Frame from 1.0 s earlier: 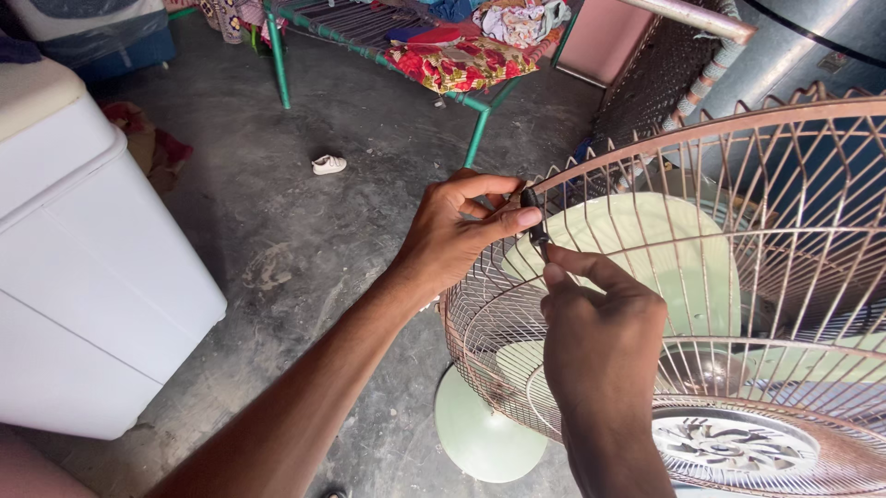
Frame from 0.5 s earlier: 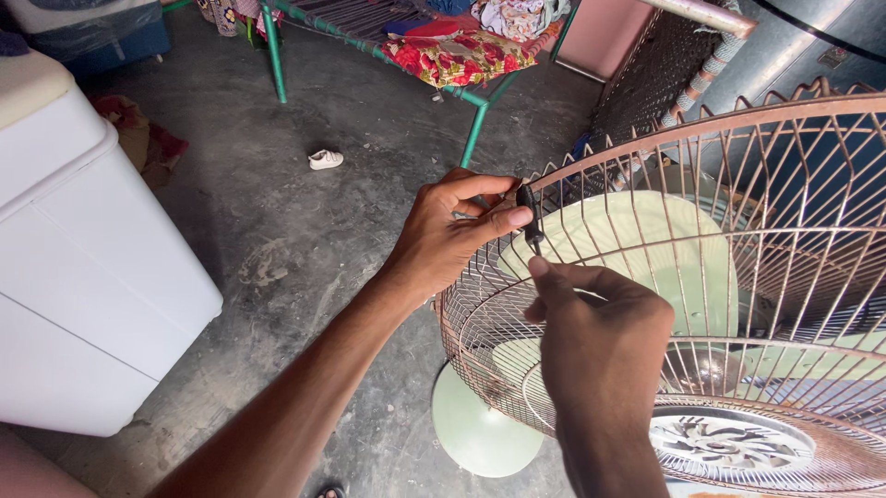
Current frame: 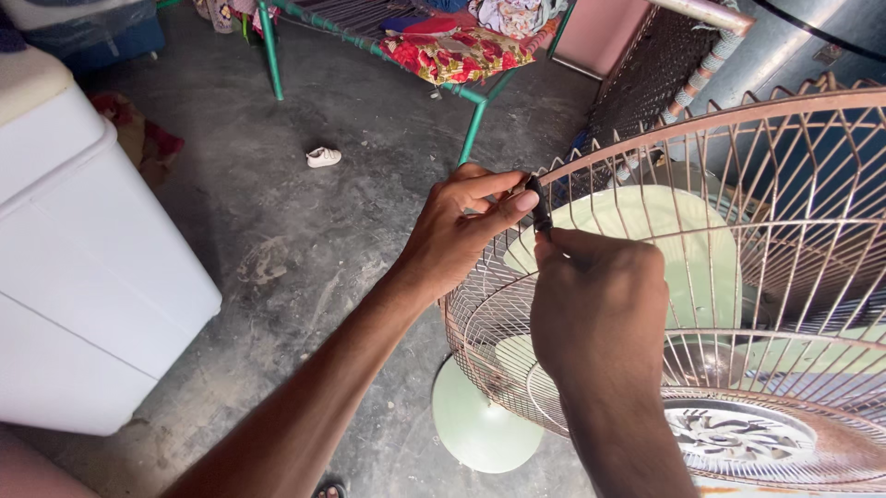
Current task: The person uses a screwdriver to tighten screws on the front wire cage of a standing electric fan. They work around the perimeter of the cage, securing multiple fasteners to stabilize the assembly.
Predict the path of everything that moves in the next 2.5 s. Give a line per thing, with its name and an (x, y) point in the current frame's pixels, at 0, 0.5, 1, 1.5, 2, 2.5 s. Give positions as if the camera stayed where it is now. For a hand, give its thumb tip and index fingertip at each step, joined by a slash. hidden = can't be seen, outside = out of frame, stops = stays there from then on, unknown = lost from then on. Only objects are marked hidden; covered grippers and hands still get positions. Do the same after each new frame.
black-handled screwdriver: (541, 214) (541, 213) (522, 190) (593, 273) (582, 302) (547, 374)
left hand: (530, 201)/(522, 183) (530, 202)/(523, 181) (527, 223)/(524, 199) (507, 202)/(516, 185) (502, 208)/(512, 204) (544, 173)/(544, 188)
right hand: (551, 245)/(544, 243) (551, 246)/(552, 236) (544, 236)/(548, 236) (539, 276)/(547, 258) (553, 284)/(519, 266) (521, 323)/(505, 305)

